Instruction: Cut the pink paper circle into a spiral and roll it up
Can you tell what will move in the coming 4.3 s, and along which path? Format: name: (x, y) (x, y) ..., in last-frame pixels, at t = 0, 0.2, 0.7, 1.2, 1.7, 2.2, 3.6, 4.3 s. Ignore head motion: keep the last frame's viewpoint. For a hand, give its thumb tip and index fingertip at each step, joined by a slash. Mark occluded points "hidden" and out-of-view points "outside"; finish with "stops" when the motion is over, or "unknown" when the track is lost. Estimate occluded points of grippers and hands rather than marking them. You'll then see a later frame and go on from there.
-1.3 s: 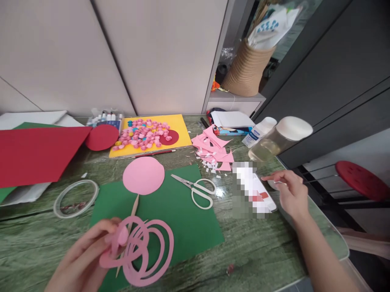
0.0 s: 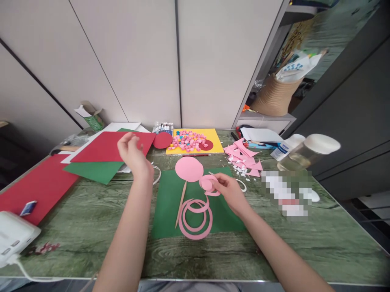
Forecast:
left hand: (139, 138)/(135, 132) (196, 167)/(197, 165) (202, 189)/(201, 188) (202, 189)/(201, 184) (196, 185)/(197, 182) (205, 198)/(205, 189) (199, 189)/(198, 185) (197, 185)/(201, 188)
right hand: (211, 181)/(210, 182) (211, 181)/(209, 183) (212, 177)/(205, 179) (207, 189)/(204, 183) (210, 185)/(208, 177) (206, 193)/(201, 184) (212, 183)/(206, 182) (205, 188)/(207, 190)

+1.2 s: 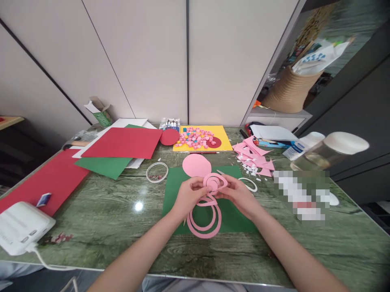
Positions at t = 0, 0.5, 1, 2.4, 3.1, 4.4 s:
left hand: (213, 188)/(211, 183) (207, 184)/(207, 181) (216, 197)/(216, 188) (209, 187)/(208, 183) (208, 183)/(211, 186) (210, 188)/(211, 185)
right hand: (218, 188)/(215, 181) (221, 184)/(218, 175) (217, 192)/(211, 182) (223, 182)/(217, 180) (216, 187)/(218, 189) (218, 190)/(217, 191)

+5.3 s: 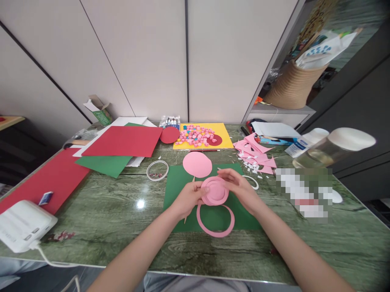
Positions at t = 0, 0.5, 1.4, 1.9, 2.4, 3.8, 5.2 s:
pink paper spiral: (215, 202) (211, 188) (215, 191) (214, 190) (215, 186) (213, 197) (213, 195)
left hand: (214, 188)/(216, 189) (200, 178)/(202, 176) (213, 193)/(215, 188) (212, 189)/(214, 182) (210, 188)/(213, 182) (215, 199)/(218, 189) (184, 190)/(184, 188)
right hand: (221, 182)/(219, 175) (220, 189)/(218, 173) (220, 179)/(218, 181) (217, 189)/(214, 182) (218, 185)/(215, 179) (218, 190)/(214, 183) (221, 194)/(216, 198)

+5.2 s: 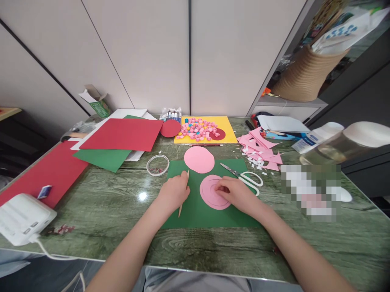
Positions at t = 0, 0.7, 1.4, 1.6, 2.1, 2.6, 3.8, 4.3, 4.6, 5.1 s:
thin white tape roll: (158, 165) (158, 165) (177, 158) (199, 168) (204, 170) (206, 175) (205, 175) (205, 174) (205, 175) (165, 154)
pointed wooden stick: (184, 194) (184, 165) (168, 168) stops
left hand: (185, 186)/(186, 184) (179, 165)/(181, 162) (181, 167)/(184, 158) (202, 179)/(205, 172) (207, 183)/(209, 173) (210, 185)/(211, 178) (210, 186)/(213, 179) (211, 189)/(216, 184) (211, 190)/(217, 188) (174, 162)/(177, 157)
right hand: (223, 191)/(219, 195) (222, 185)/(218, 185) (226, 178)/(223, 180) (222, 181)/(216, 169) (222, 181)/(216, 176) (223, 181)/(215, 175) (223, 180)/(218, 178) (222, 184)/(220, 185) (221, 185)/(221, 187) (239, 168)/(234, 171)

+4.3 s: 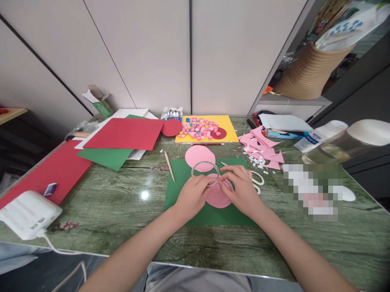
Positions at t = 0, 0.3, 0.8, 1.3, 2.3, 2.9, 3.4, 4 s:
thin white tape roll: (205, 173) (206, 173) (166, 153) (166, 160) (176, 162) stops
small piece of white tape: hidden hidden (236, 170) (230, 175) (215, 181) (217, 182) (223, 180) (217, 187)
left hand: (212, 187)/(216, 182) (211, 188)/(217, 186) (175, 160)/(178, 156) (174, 167)/(178, 165) (213, 182)/(211, 184) (214, 183)/(214, 186) (205, 197)/(211, 193) (206, 201)/(213, 195)
right hand: (222, 182)/(221, 183) (221, 184)/(221, 186) (239, 167)/(235, 170) (233, 172)/(228, 175) (223, 181)/(221, 182) (222, 185)/(223, 188) (225, 181)/(228, 187) (222, 187)/(225, 192)

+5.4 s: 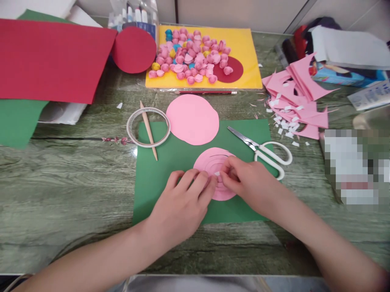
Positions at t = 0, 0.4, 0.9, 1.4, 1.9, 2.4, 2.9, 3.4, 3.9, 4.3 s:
left hand: (204, 196)/(215, 180) (204, 196)/(215, 180) (205, 197)/(215, 178) (209, 194)/(217, 177) (211, 194)/(217, 177) (212, 195)/(216, 178) (212, 197)/(214, 183) (213, 152)/(209, 141) unknown
right hand: (224, 174)/(227, 178) (223, 174)/(227, 178) (223, 173)/(226, 176) (245, 166)/(247, 166) (247, 193)/(225, 176) (238, 187)/(223, 175) (230, 188)/(226, 186) (230, 184)/(226, 182) (228, 184)/(224, 183) (226, 182)/(223, 177)

